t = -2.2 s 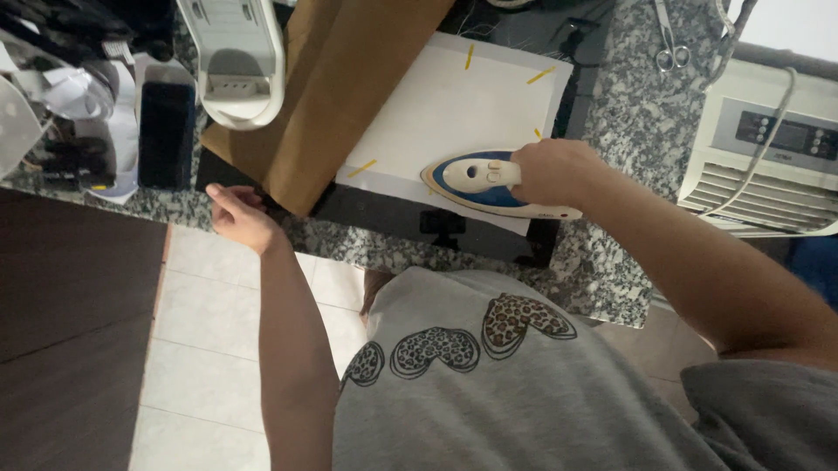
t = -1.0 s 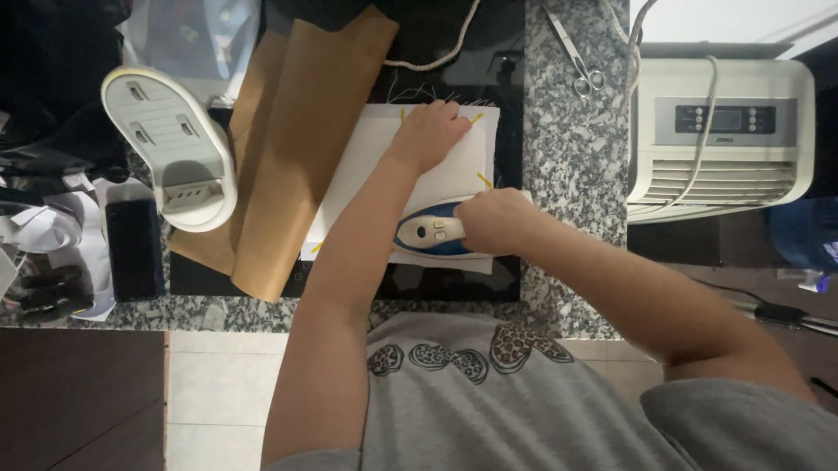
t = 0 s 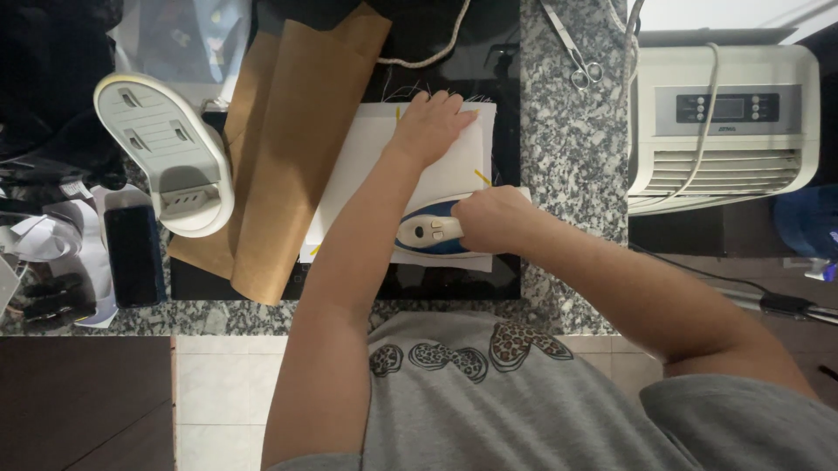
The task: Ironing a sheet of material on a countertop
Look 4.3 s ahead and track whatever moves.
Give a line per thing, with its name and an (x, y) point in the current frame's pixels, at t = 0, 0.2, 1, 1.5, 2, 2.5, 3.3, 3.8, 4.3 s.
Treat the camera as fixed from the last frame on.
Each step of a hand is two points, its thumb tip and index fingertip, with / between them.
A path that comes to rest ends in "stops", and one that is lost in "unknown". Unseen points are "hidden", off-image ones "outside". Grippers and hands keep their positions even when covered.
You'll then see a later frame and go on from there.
left hand: (459, 127)/(462, 122) (460, 130)/(469, 117) (454, 113)/(460, 44) (244, 187)/(252, 195) (185, 266)/(224, 276) (180, 279)/(227, 280) stops

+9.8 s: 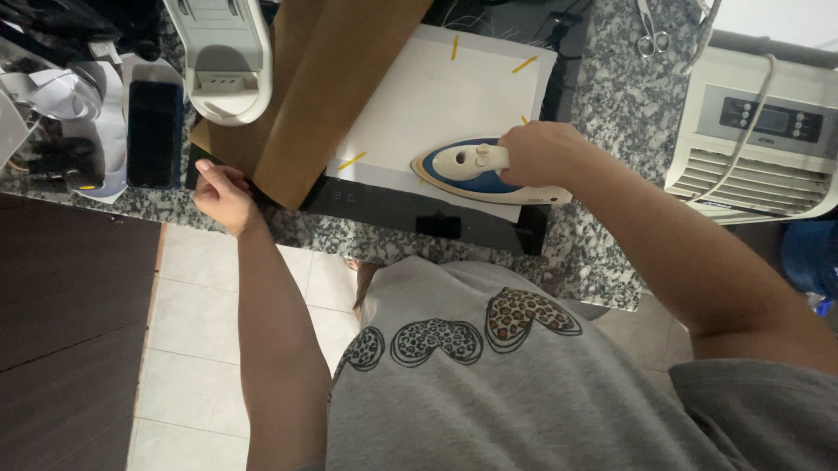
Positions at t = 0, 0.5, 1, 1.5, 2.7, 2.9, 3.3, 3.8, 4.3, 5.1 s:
blue and white clothes iron: (486, 169) (487, 169) (486, 168) (486, 171) (487, 169) (487, 169) (499, 170) (456, 42) (149, 8) (167, 4)
left hand: (199, 157)/(240, 173) (198, 157)/(240, 174) (198, 156)/(240, 173) (199, 159)/(240, 173) (199, 158)/(241, 174) (198, 159)/(241, 173) (200, 159)/(241, 175) (197, 169)/(241, 180) (224, 144)/(230, 157) (226, 107)/(159, 93)
right hand: (501, 177)/(514, 168) (502, 176)/(513, 167) (502, 176)/(513, 169) (503, 176)/(514, 169) (503, 177)/(515, 168) (503, 177)/(512, 166) (506, 178)/(517, 159) (477, 74)/(484, 65) (130, 4)/outside (124, 9)/(148, 12)

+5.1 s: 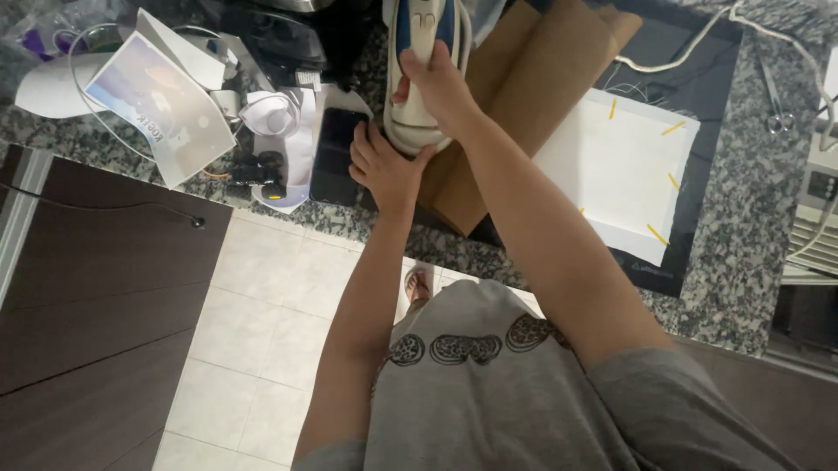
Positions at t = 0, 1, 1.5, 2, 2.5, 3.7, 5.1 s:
blue and white clothes iron: (424, 55) (435, 74) stops
left hand: (436, 141)/(372, 123) (446, 141)/(377, 120) (586, 192)/(585, 190) (654, 273)/(671, 255) (658, 278)/(672, 254) stops
right hand: (404, 57)/(409, 60) (457, 183)/(464, 161) (709, 258)/(710, 251) (685, 257)/(688, 251) (685, 249)/(690, 255) (685, 243)/(693, 249) (680, 225)/(684, 231)

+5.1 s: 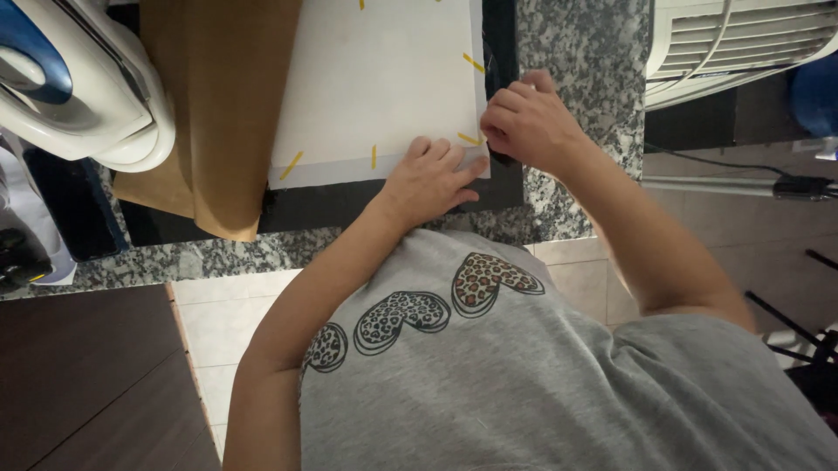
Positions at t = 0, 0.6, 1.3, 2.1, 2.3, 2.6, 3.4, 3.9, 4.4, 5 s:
left hand: (475, 199)/(483, 162) (486, 202)/(484, 147) (483, 203)/(487, 136) (426, 174)/(411, 134) (401, 172)/(380, 125) (403, 169)/(385, 124) (395, 144)/(389, 143) (396, 130)/(397, 135) (385, 128)/(382, 131) (386, 127)/(384, 128)
right hand: (486, 120)/(492, 127) (493, 130)/(493, 131) (492, 128)/(495, 131) (491, 118)/(490, 123) (492, 116)/(491, 122) (487, 109)/(491, 118) (494, 101)/(492, 107) (490, 99)/(490, 108) (487, 74)/(483, 51) (486, 145)/(483, 134)

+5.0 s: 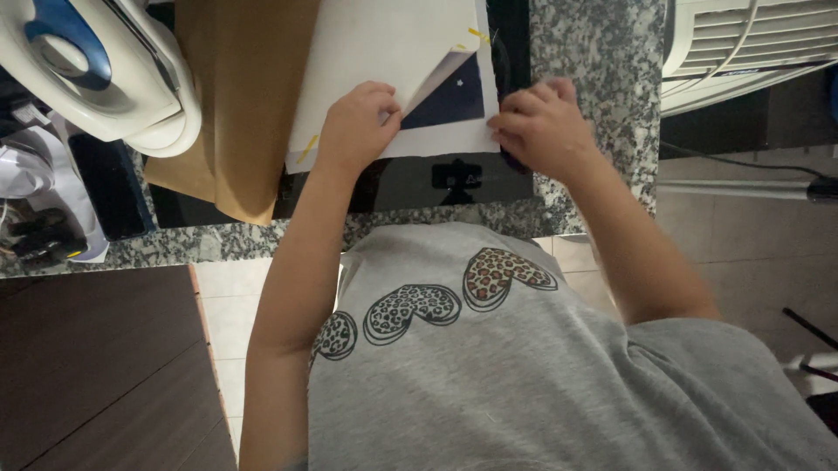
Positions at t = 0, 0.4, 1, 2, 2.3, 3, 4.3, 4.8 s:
white paper sheet with yellow tape: (386, 55) (387, 56) (392, 58) (392, 60) (390, 58) (367, 66) stops
left hand: (397, 115)/(396, 117) (396, 115)/(397, 118) (411, 135)/(402, 124) (395, 126)/(393, 136) (407, 122)/(401, 128) (303, 149)/(296, 143) (251, 212)/(229, 191) (252, 215)/(228, 202)
right hand: (496, 134)/(492, 124) (494, 152)/(493, 140) (496, 151)/(496, 140) (499, 158)/(499, 125) (500, 150)/(501, 126) (549, 188)/(575, 200) (41, 83)/(59, 48) unknown

